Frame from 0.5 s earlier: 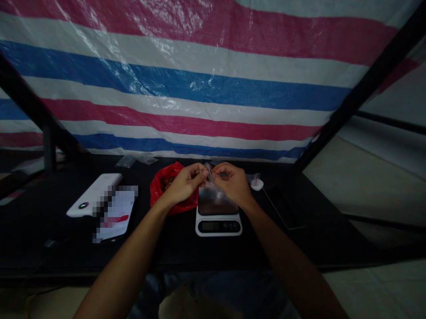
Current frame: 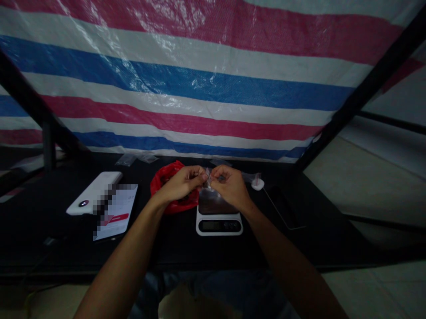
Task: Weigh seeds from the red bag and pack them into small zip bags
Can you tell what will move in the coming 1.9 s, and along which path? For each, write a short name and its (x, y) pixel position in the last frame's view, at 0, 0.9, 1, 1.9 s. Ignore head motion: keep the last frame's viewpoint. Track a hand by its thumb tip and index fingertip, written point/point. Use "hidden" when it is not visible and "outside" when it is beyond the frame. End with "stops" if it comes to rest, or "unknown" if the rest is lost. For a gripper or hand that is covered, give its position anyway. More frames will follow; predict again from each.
small clear zip bag: (207, 178) (196, 166) (185, 166) hidden
left hand: (212, 178)/(204, 183) (203, 169)/(202, 165) (191, 175)/(188, 168) unknown
right hand: (211, 179)/(215, 180) (228, 161)/(229, 165) stops

